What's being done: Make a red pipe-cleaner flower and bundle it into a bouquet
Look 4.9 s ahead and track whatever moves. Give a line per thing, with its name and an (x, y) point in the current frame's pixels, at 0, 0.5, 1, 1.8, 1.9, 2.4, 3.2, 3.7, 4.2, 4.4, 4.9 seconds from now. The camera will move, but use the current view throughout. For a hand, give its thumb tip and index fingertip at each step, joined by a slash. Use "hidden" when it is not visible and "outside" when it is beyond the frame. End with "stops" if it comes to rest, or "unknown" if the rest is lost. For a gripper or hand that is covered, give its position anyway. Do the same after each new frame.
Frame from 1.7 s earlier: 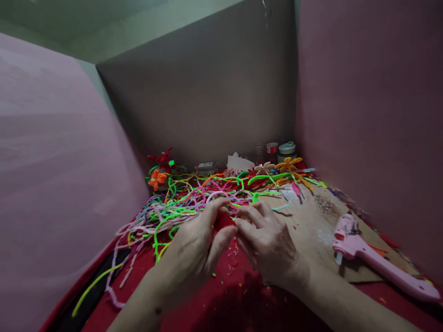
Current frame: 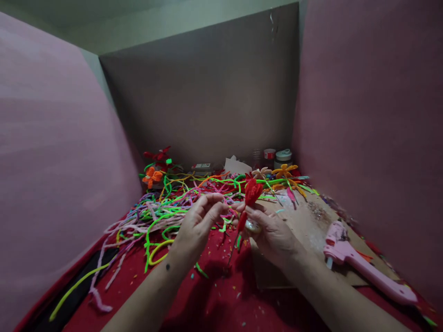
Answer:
red pipe-cleaner flower: (251, 196) (249, 204) (242, 202) (242, 202) (244, 203) (247, 205) (246, 205) stops
left hand: (225, 204)/(225, 202) (237, 226)/(240, 229) (237, 220)/(237, 231) (239, 225)/(238, 239) (237, 225)/(238, 238) (239, 226)/(241, 232) (242, 230)/(242, 235) (236, 226)/(239, 237) (242, 224)/(243, 230) (241, 224)/(244, 228) (239, 224)/(239, 229)
right hand: (246, 209)/(240, 209) (241, 215)/(237, 218) (238, 221)/(229, 214) (238, 219)/(230, 221) (237, 220)/(228, 223) (237, 220)/(228, 221) (239, 220)/(232, 218) (238, 224)/(233, 221) (241, 220)/(241, 217) stops

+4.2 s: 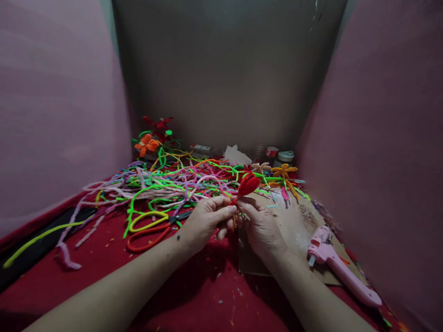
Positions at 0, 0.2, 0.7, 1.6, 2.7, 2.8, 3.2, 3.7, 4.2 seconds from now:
left hand: (239, 208)/(238, 214) (237, 207)/(239, 213) (235, 207)/(234, 212) (235, 204)/(234, 208) (230, 216)/(234, 208) stops

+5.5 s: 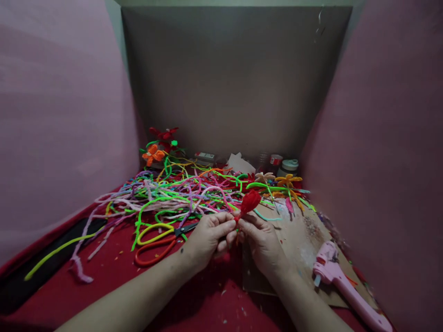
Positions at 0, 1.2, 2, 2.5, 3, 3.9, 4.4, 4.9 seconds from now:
red pipe-cleaner flower: (249, 203) (256, 217) (264, 211) (250, 200) (252, 209) (253, 212) (254, 209) (252, 207)
left hand: (238, 221)/(236, 231) (239, 224)/(241, 209) (244, 233)/(247, 235) (236, 226)/(235, 231) (236, 232)/(240, 233) (235, 231)/(240, 231) (242, 228)/(240, 238) (243, 228)/(242, 240)
right hand: (238, 222)/(235, 216) (257, 232)/(249, 223) (247, 227)/(248, 226) (239, 224)/(235, 217) (241, 222)/(237, 220) (241, 224)/(237, 220) (242, 226)/(235, 218) (243, 225)/(240, 222)

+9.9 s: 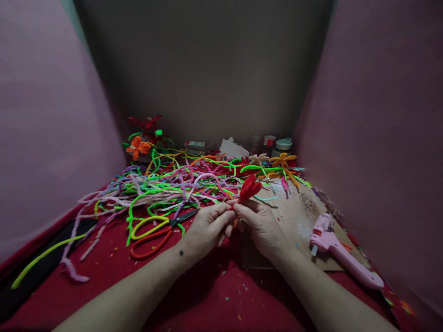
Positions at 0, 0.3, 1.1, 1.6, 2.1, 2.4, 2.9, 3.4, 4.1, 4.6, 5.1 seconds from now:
right hand: (235, 206)/(228, 206) (238, 206)/(233, 212) (239, 206)/(239, 207) (236, 204)/(235, 208) (238, 208)/(233, 204) (237, 209)/(232, 203) (237, 210)/(234, 207) (236, 208)/(235, 208) (236, 207)/(236, 209) (236, 210)/(233, 208) (237, 212)/(232, 206)

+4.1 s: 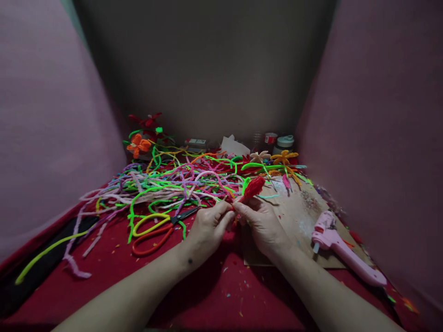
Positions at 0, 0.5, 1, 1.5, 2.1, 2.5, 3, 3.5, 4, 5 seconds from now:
red pipe-cleaner flower: (253, 189) (251, 184) (252, 184) (255, 187) (254, 185) (251, 182) (269, 202) (274, 207) (281, 217) (270, 212)
left hand: (234, 214)/(236, 221) (237, 207)/(234, 219) (233, 209)/(236, 215) (240, 213)/(238, 219) (236, 208)/(235, 222) (237, 207)/(236, 217) (245, 223)/(244, 232) (262, 219)/(261, 211) (281, 229)/(278, 230) (265, 221)/(262, 236)
right hand: (237, 204)/(237, 206) (237, 207)/(234, 205) (238, 209)/(233, 204) (239, 208)/(241, 202) (238, 208)/(237, 204) (237, 205)/(234, 203) (273, 202)/(274, 190) (277, 213)/(275, 191) (289, 219)/(282, 195) (344, 252)/(338, 221)

